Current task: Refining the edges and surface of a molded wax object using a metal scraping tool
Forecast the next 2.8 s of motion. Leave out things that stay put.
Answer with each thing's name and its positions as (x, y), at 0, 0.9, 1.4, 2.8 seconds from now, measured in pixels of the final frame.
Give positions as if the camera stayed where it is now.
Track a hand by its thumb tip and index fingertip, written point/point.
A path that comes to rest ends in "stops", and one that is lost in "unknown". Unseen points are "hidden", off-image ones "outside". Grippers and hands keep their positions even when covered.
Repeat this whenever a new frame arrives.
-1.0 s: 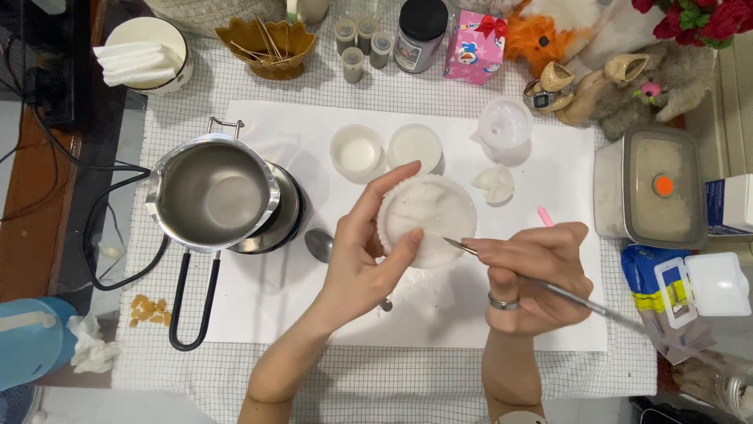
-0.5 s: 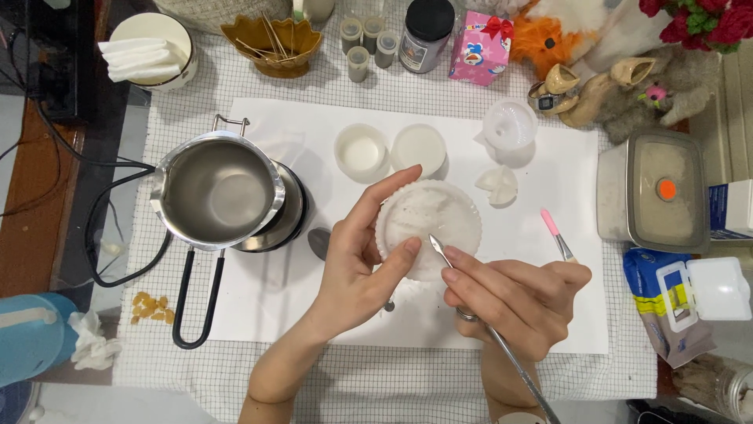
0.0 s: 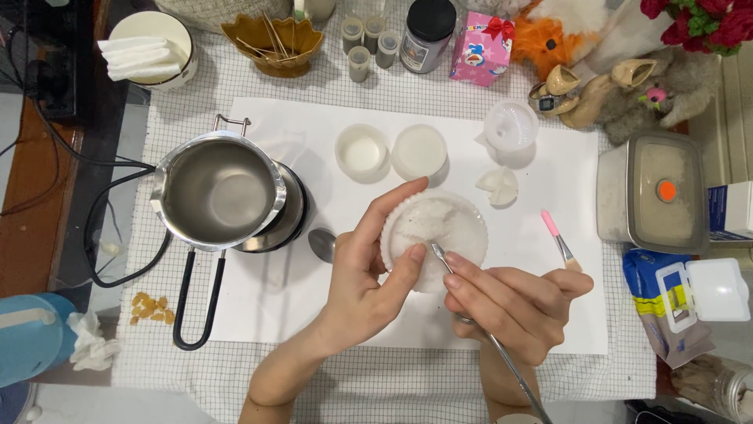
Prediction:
long metal scraping tool: (493, 338) (515, 336) (510, 337) (488, 340)
right hand: (457, 310)/(452, 277) (476, 294)/(459, 274) (469, 309)/(457, 272) (458, 307)/(450, 290)

